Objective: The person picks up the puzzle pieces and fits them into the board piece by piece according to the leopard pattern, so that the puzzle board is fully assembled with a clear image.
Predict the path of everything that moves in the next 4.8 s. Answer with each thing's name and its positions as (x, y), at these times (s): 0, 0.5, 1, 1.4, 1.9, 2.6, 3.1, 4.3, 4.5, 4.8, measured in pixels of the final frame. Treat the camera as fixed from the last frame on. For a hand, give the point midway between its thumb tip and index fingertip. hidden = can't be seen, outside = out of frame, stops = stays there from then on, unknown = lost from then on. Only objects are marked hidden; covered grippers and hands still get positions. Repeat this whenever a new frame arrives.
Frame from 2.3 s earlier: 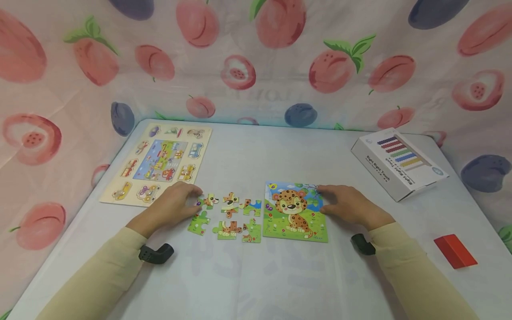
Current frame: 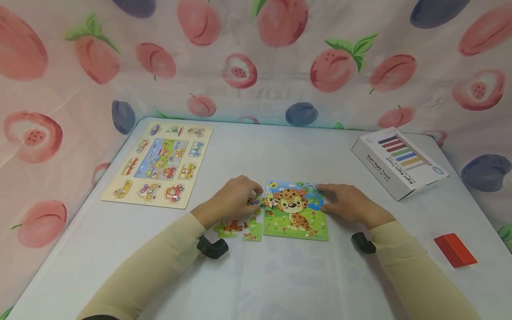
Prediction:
left hand: (262, 200) (268, 204) (275, 205) (276, 206) (276, 206) (277, 207) (277, 206) (243, 189) (238, 190) (231, 195)

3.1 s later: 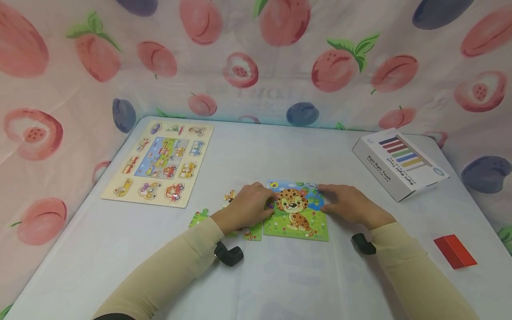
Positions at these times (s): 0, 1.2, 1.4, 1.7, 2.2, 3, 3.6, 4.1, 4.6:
jigsaw piece with leopard face: (230, 196) (230, 196) (230, 196) (230, 196) (230, 202) (230, 200) (236, 195) (250, 197) (263, 201)
left hand: (277, 206) (244, 189) (239, 189) (232, 195) (229, 200) (228, 199) (233, 193) (246, 195) (261, 199)

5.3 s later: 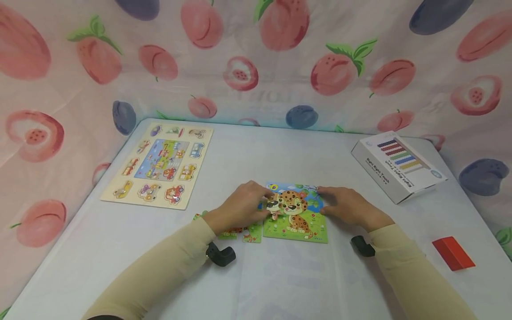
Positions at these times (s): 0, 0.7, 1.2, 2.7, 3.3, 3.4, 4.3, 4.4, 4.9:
jigsaw piece with leopard face: (274, 204) (284, 207) (290, 208) stops
left hand: (272, 205) (282, 209) (286, 210) (291, 209) (293, 209) (293, 209) (290, 209) (288, 207) (272, 204)

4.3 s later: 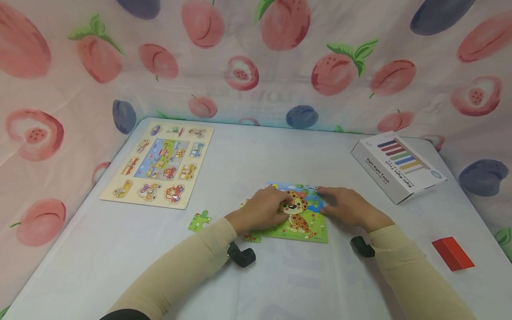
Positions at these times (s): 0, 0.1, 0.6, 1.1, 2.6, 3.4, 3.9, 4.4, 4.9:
blue and green jigsaw piece: hidden hidden hidden (255, 208) (254, 207) (263, 202) (279, 204) (292, 208) (303, 207)
left hand: (290, 209) (288, 207) (272, 204) (257, 204) (252, 205) (262, 201) (277, 204) (288, 207) (298, 213)

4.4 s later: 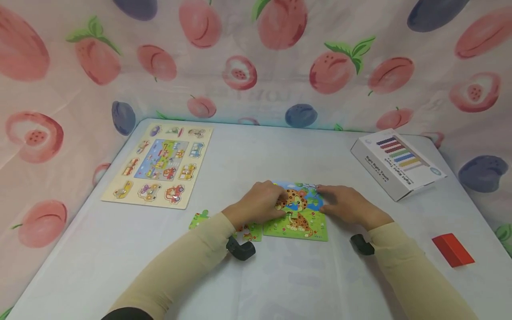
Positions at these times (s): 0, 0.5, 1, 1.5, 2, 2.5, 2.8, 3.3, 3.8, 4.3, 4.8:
blue and green jigsaw piece: (292, 207) (303, 206) (310, 205) stops
left hand: (288, 206) (297, 211) (303, 210) (306, 211) (308, 209) (309, 209) (309, 207) (307, 209) (289, 207) (270, 213) (257, 225)

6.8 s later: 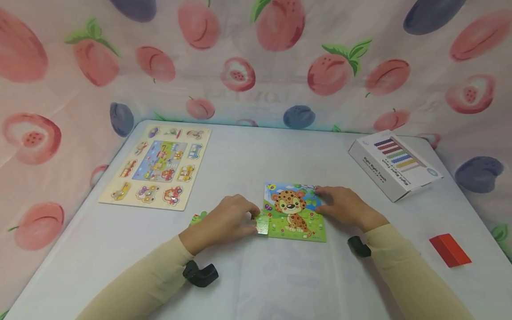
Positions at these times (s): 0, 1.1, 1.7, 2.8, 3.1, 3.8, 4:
green corner jigsaw piece with leopard tail: (261, 225) (299, 229) (311, 228) stops
left hand: (259, 224) (297, 228) (307, 225) (312, 225) (312, 224) (312, 223) (307, 219)

